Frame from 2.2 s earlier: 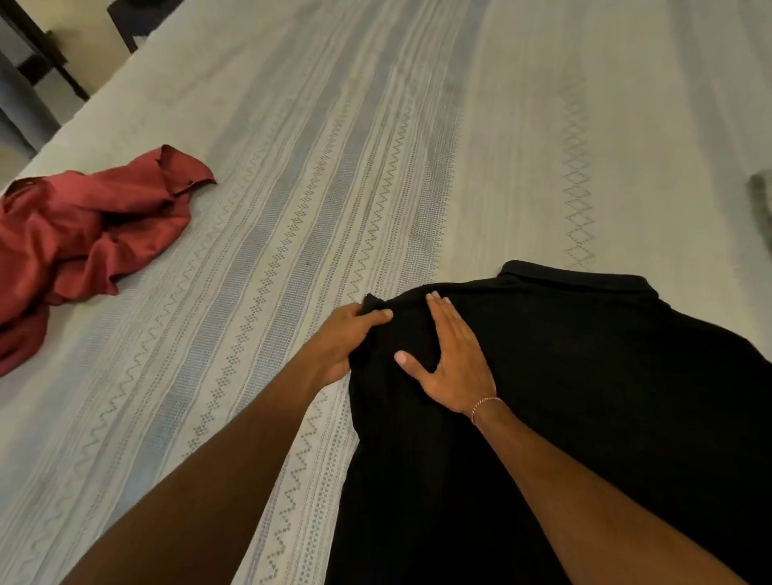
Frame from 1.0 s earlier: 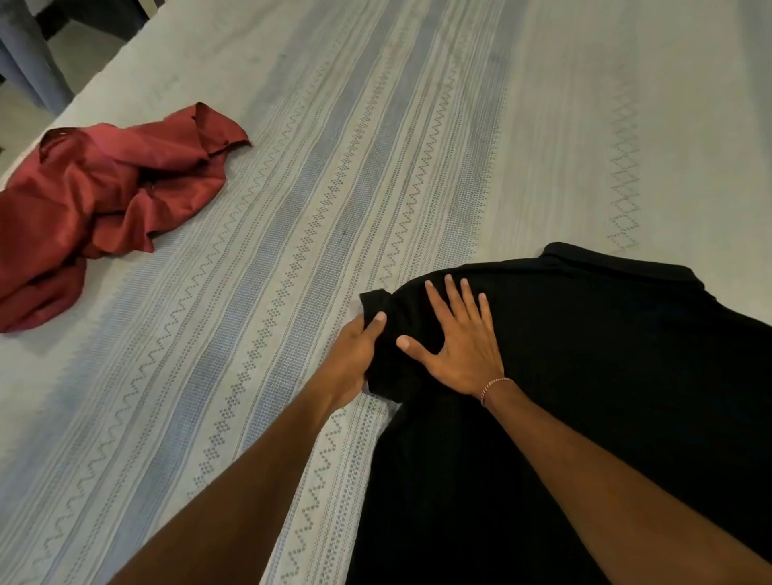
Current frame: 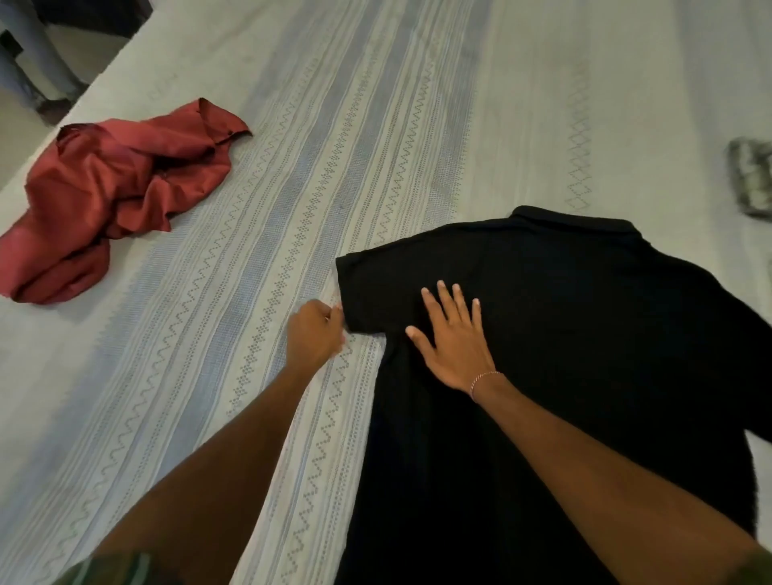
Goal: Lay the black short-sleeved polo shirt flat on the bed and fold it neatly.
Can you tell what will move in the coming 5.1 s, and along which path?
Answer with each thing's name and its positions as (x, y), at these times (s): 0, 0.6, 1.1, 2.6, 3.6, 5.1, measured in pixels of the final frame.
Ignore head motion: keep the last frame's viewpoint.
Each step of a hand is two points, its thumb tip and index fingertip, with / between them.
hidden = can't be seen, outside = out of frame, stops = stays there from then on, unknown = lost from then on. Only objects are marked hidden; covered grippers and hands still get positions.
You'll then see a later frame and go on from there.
black polo shirt: (564, 428) (577, 515) (574, 575) outside outside (568, 456)
left hand: (338, 306)/(336, 324) outside outside outside outside (692, 559)/(656, 467)
right hand: (412, 327)/(426, 289) outside outside outside outside (764, 504)/(769, 518)

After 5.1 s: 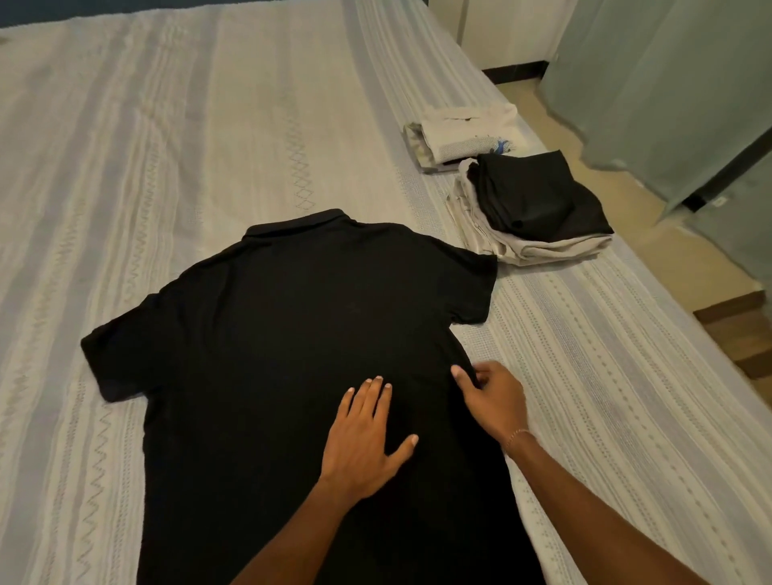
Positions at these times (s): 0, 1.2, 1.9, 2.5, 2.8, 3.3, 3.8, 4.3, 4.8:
black polo shirt: (316, 404) (326, 338) (317, 351) (320, 392) (320, 403) (322, 408) (326, 409) (307, 419) (282, 441)
left hand: (417, 433)/(389, 378) (448, 277)/(417, 245) (425, 252)/(403, 225) (459, 334)/(464, 328) (475, 410)/(483, 397) (489, 402)/(489, 395) (480, 404)/(491, 398) (402, 363)/(420, 353) (326, 385)/(341, 357)
right hand: (453, 367)/(467, 375) (486, 242)/(494, 244) (483, 271)/(500, 270) (499, 427)/(506, 446) (511, 506)/(525, 528) (526, 574)/outside (533, 581)/(550, 582) outside/(453, 579) outside/(363, 556)

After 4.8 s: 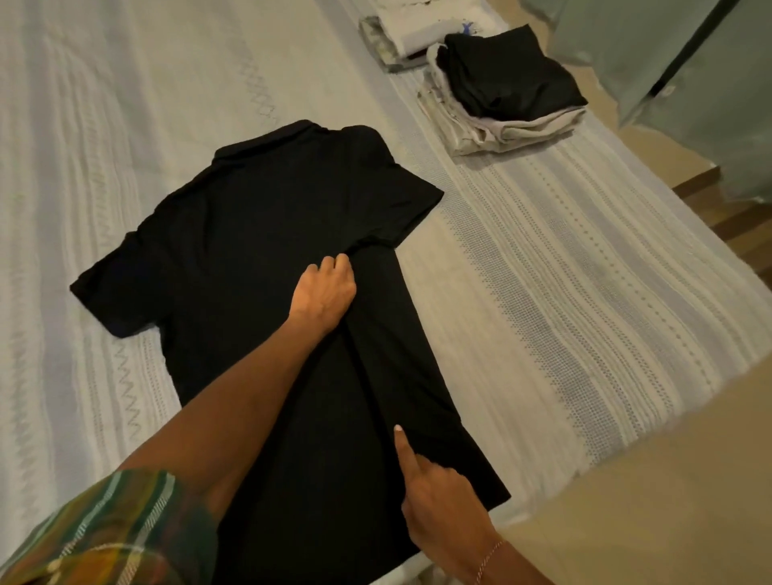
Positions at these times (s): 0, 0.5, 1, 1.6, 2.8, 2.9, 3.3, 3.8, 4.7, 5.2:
black polo shirt: (302, 338) (290, 342) (290, 346) (292, 344) (289, 254) (292, 262) (286, 269) (284, 270) (275, 262) (278, 264)
left hand: (331, 289)/(341, 261) (355, 307)/(334, 294) (345, 335)/(338, 339) (344, 334)/(335, 336) (276, 145)/(284, 150) (257, 160)/(267, 165) (226, 177)/(244, 197) (233, 191)/(235, 213) (324, 138)/(313, 147) (321, 190)/(318, 174)
right hand: (401, 484)/(396, 413) (359, 493)/(385, 471) (361, 502)/(374, 512) (362, 475)/(353, 407) (307, 172)/(294, 157) (326, 172)/(318, 158) (308, 179)/(316, 149) (282, 206)/(295, 197) (329, 203)/(332, 203) (327, 210)/(329, 199)

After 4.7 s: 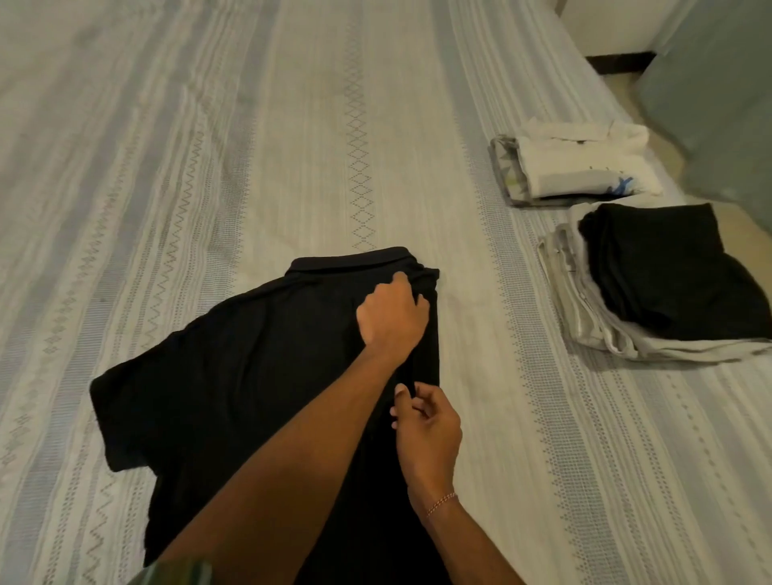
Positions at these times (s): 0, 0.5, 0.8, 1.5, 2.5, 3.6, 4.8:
black polo shirt: (314, 446) (318, 439) (318, 448) (302, 457) (269, 524) outside outside
left hand: (419, 291)/(402, 297) (397, 344)/(399, 317) (376, 341)/(376, 307) (143, 403)/(97, 407) (114, 506)/(108, 535) outside outside
right hand: (401, 386)/(405, 386) (396, 388)/(402, 371) (352, 428)/(379, 377) (229, 416)/(245, 371) (102, 488)/(170, 465) (134, 573)/outside outside

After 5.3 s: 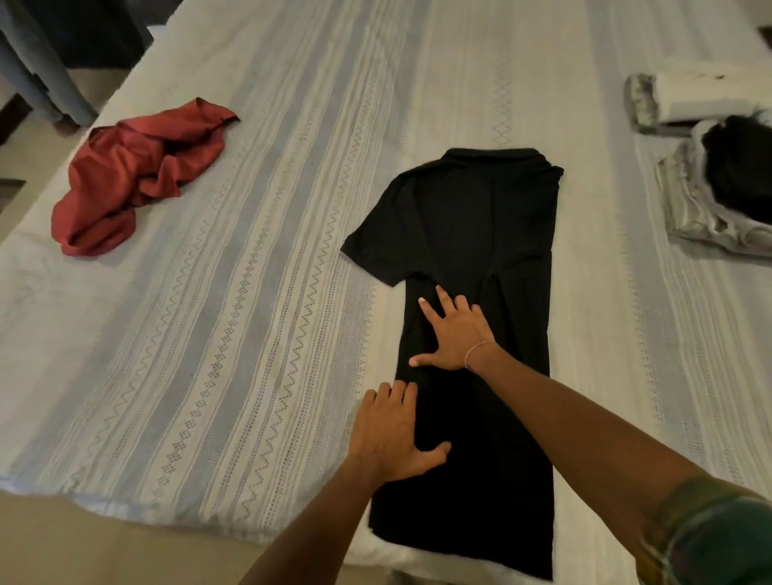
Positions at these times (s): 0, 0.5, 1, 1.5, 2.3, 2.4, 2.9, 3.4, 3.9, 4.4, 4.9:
black polo shirt: (476, 344) (470, 307) (467, 252) (477, 262) (480, 258) (480, 253) (479, 267) (477, 287) (476, 334) (474, 350) (479, 370)
left hand: (450, 433)/(413, 389) (387, 244)/(384, 251) (455, 176)/(461, 182) (449, 196)/(440, 176) (467, 188)/(453, 182) (467, 173)/(468, 195) (435, 187)/(439, 197) (427, 236)/(411, 235) (419, 372)/(405, 379) (405, 500)/(396, 498) (400, 514)/(387, 469)
right hand: (412, 360)/(425, 295) (417, 360)/(417, 272) (461, 159)/(455, 184) (503, 175)/(493, 197) (483, 206)/(501, 197) (459, 202)/(479, 188) (439, 219)/(452, 195) (438, 259)/(449, 231) (424, 411)/(432, 366) (513, 502)/(536, 509) (533, 536)/(541, 506)

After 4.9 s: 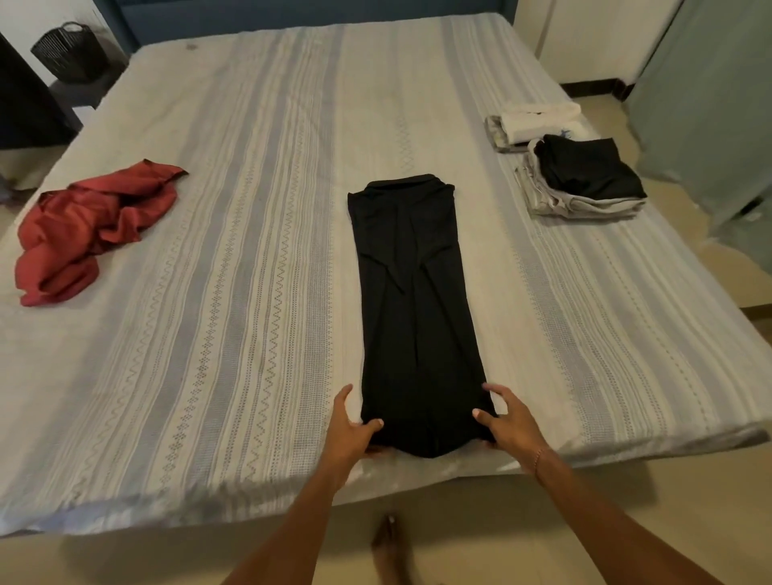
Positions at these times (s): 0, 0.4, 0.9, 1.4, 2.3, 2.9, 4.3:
black polo shirt: (416, 308) (412, 277) (411, 270) (413, 273) (415, 277) (412, 257) (410, 262)
left hand: (380, 422)/(364, 397) (377, 289)/(377, 307) (413, 330)/(399, 305) (376, 339)/(366, 345) (377, 352)/(370, 347) (363, 253)/(370, 270) (407, 329)/(391, 287)
right hand: (475, 412)/(477, 394) (477, 298)/(464, 315) (423, 330)/(428, 308) (461, 340)/(481, 332) (476, 353)/(479, 349) (473, 254)/(477, 276) (425, 326)/(438, 284)

